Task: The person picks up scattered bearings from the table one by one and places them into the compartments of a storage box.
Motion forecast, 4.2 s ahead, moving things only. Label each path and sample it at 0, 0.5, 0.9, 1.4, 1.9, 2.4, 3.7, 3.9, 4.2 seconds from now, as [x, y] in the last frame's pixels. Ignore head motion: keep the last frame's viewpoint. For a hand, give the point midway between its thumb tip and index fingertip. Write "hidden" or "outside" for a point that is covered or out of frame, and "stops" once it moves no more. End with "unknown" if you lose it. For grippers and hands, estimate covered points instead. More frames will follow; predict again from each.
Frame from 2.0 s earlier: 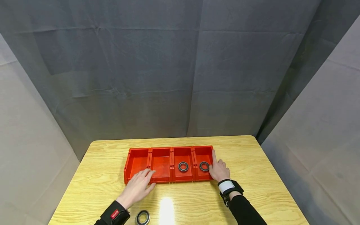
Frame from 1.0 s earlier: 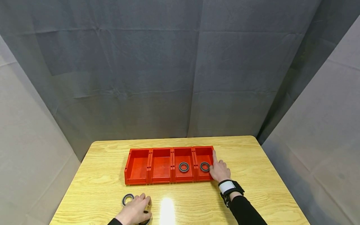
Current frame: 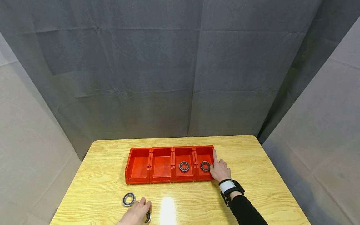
metal ring bearing with black seal: [145, 217] [144, 217] [145, 216] [147, 213] [149, 208] [150, 202] [156, 177] [156, 174] [157, 170]
left hand: [153, 216] [153, 217] [151, 216] [151, 214] [154, 209] [156, 201] [162, 177] [162, 173] [162, 169]

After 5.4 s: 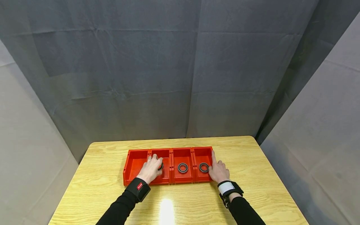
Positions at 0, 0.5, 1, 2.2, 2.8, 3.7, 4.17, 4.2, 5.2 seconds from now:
left hand: [164, 165] [166, 169] [166, 168] [167, 168] [167, 163] [157, 166] [149, 171] [148, 172] [138, 185]

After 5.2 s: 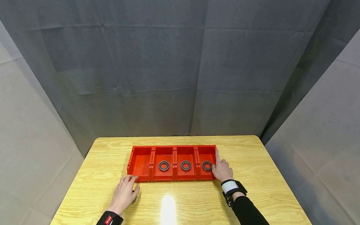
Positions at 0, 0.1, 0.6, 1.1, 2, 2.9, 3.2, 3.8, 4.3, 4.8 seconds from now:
metal ring bearing with black seal: hidden hidden [131, 195] [131, 196] [131, 196] [131, 195] [132, 191] [135, 182] [137, 174] [138, 169]
left hand: [141, 181] [141, 183] [140, 188] [139, 192] [137, 195] [138, 193] [139, 189] [142, 181] [142, 173] [145, 168]

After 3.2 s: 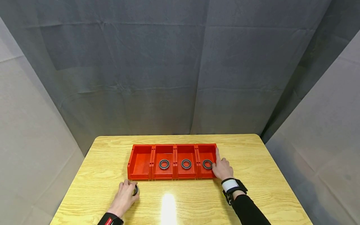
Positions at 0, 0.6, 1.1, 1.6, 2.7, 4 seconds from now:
metal ring bearing with black seal: [133, 189] [136, 180] [137, 173] [139, 167] [141, 168] hidden
left hand: [139, 187] [142, 179] [143, 171] [145, 166] stops

